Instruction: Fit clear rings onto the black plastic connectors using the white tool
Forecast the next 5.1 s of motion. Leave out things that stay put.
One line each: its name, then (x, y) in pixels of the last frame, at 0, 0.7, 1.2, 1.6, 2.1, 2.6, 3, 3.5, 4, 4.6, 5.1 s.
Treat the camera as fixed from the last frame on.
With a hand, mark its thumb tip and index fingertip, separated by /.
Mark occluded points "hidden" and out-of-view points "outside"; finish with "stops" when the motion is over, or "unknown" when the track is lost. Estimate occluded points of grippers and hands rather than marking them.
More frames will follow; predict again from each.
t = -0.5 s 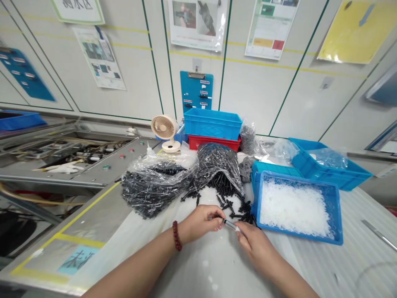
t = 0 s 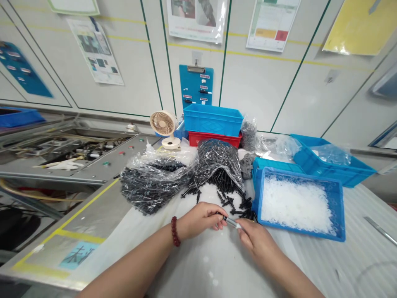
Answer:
white pen-shaped tool with metal tip: (234, 223) (237, 225) (240, 231) (240, 230) (233, 228) (230, 224) (223, 222) (222, 237) (223, 241) (230, 230) (224, 232)
small handful of black plastic connectors: (221, 217) (223, 218) (226, 225) (227, 225) (220, 224) (217, 212) hidden hidden hidden hidden hidden
left hand: (224, 220)/(228, 219) (225, 221)/(228, 221) (229, 227)/(232, 228) (228, 229)/(232, 227) (223, 227)/(226, 231) (222, 213)/(217, 221) (215, 199)/(208, 209) (230, 209)/(223, 223) (234, 216)/(226, 227) (224, 212)/(218, 221) (226, 216)/(218, 229)
right hand: (240, 228)/(235, 234) (240, 229)/(239, 238) (235, 229)/(244, 242) (235, 229)/(243, 240) (234, 229)/(237, 237) (235, 230)/(229, 223) (234, 232)/(236, 241) (226, 241)/(229, 243) (225, 239)/(225, 240) (233, 232)/(230, 226) (228, 234)/(234, 241)

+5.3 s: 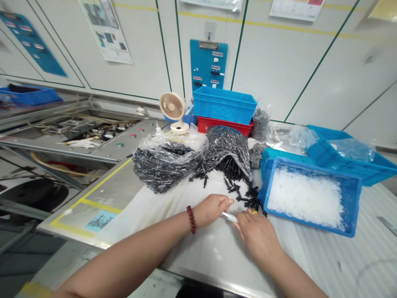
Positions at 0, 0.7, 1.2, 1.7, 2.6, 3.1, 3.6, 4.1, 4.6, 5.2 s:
white pen-shaped tool with metal tip: (230, 217) (229, 205) (230, 213) (233, 218) (250, 209) (245, 214) (246, 218) (244, 214) (244, 215) (247, 217)
small handful of black plastic connectors: hidden hidden hidden hidden (229, 199) (228, 204) (232, 211) (227, 205) (227, 205) (229, 209)
left hand: (232, 200)/(225, 212) (224, 188)/(212, 195) (229, 196)/(217, 204) (237, 205)/(229, 212) (230, 201)/(234, 201) (234, 208)/(238, 208) (239, 215)/(244, 214) (235, 211)/(239, 211) (233, 210)/(238, 211) (235, 213)/(239, 214)
right hand: (234, 219)/(239, 226) (243, 215)/(245, 216) (238, 218)/(246, 224) (237, 220)/(233, 216) (248, 210)/(254, 221) (246, 215)/(248, 224) (242, 217)/(246, 228) (245, 217)/(243, 224) (246, 218)/(245, 226) (242, 216)/(249, 227)

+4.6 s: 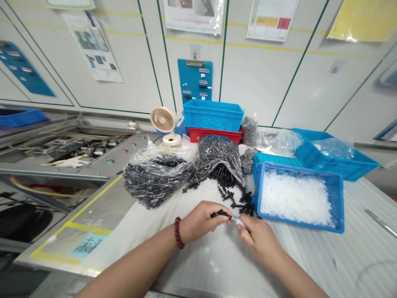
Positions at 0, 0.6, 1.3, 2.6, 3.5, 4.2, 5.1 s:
small handful of black plastic connectors: (221, 214) (223, 217) hidden (221, 209) (220, 215) (221, 219) (208, 200)
left hand: (227, 217)/(232, 219) (229, 221)/(233, 221) (198, 188)/(198, 192) (224, 211)/(226, 212) (228, 219)/(231, 220) (229, 222)/(232, 223) (209, 203)/(209, 202)
right hand: (240, 224)/(240, 233) (237, 223)/(244, 234) (237, 221)/(239, 228) (241, 221)/(243, 231) (238, 225)/(237, 234) (235, 225)/(243, 237) (240, 220)/(233, 215)

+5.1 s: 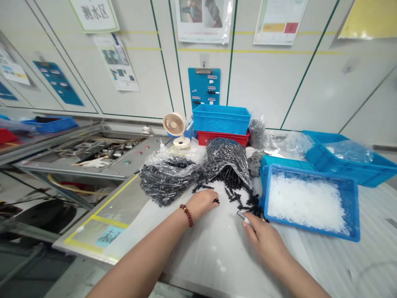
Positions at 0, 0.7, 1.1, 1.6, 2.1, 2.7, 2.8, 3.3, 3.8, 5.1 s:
white pen-shaped tool with metal tip: (244, 219) (243, 223) (243, 228) (242, 223) (245, 227) (246, 224) (244, 221) (242, 219) (244, 219) (240, 226)
small handful of black plastic connectors: (215, 201) (226, 213) (228, 219) (225, 214) (227, 217) (217, 202) (205, 195) (211, 191) (223, 209) (223, 216)
left hand: (216, 205)/(216, 204) (229, 214)/(229, 216) (234, 225)/(234, 223) (232, 218)/(235, 220) (235, 221)/(238, 224) (226, 197)/(221, 203) (215, 181)/(210, 191) (210, 193)/(211, 194) (226, 212)/(230, 208) (230, 221)/(232, 222)
right hand: (246, 222)/(240, 217) (247, 226)/(244, 234) (243, 229)/(246, 240) (246, 228)/(239, 231) (243, 228)/(248, 240) (245, 225)/(246, 233) (246, 224)/(242, 228) (245, 224)/(241, 229) (247, 223)/(247, 231) (246, 230)/(242, 236)

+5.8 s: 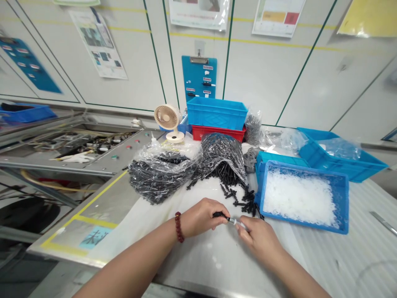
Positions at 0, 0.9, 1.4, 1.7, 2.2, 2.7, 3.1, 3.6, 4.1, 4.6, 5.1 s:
white pen-shaped tool with metal tip: (239, 223) (239, 215) (235, 219) (234, 212) (234, 208) (225, 214) (248, 234) (237, 222) (243, 222) (238, 243) (234, 211)
small handful of black plastic connectors: (220, 215) (208, 204) (213, 205) (209, 198) (170, 144) hidden hidden hidden hidden hidden hidden
left hand: (227, 219)/(229, 221) (221, 192)/(215, 200) (229, 213)/(227, 212) (225, 202)/(222, 202) (183, 145)/(180, 151) (191, 167)/(196, 166) (235, 240)/(235, 236) (234, 238)/(236, 240) (236, 247)/(237, 247) (232, 247)/(235, 250) (221, 175)/(221, 163)
right hand: (238, 225)/(242, 236) (241, 219)/(237, 220) (238, 224)/(229, 216) (240, 218)/(235, 218) (238, 217)/(234, 213) (237, 220)/(227, 211) (245, 234)/(242, 238) (231, 228)/(231, 236) (232, 234)/(231, 241) (246, 258)/(240, 239) (240, 216)/(231, 209)

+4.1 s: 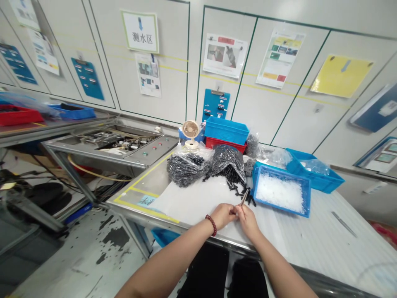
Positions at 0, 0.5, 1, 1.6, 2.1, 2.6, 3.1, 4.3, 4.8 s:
white pen-shaped tool with metal tip: (243, 201) (240, 210) (237, 196) (233, 200) (251, 192) (249, 195) (274, 209) (296, 206) (319, 205)
heap of black plastic connectors: (230, 173) (230, 173) (231, 174) (230, 179) (226, 185) (225, 186) (221, 184) stops
left hand: (237, 218)/(237, 219) (235, 212)/(237, 216) (228, 174)/(228, 166) (237, 171)/(232, 166) (232, 193)/(231, 186) (233, 210)/(231, 205) (252, 201)/(252, 186) (257, 198)/(263, 176) (261, 196)/(264, 174)
right hand: (236, 204)/(234, 213) (244, 216)/(241, 208) (241, 198)/(235, 195) (237, 202)/(230, 199) (251, 195)/(246, 188) (247, 197)/(244, 192) (275, 213)/(275, 211) (295, 209)/(295, 204) (313, 201)/(307, 204)

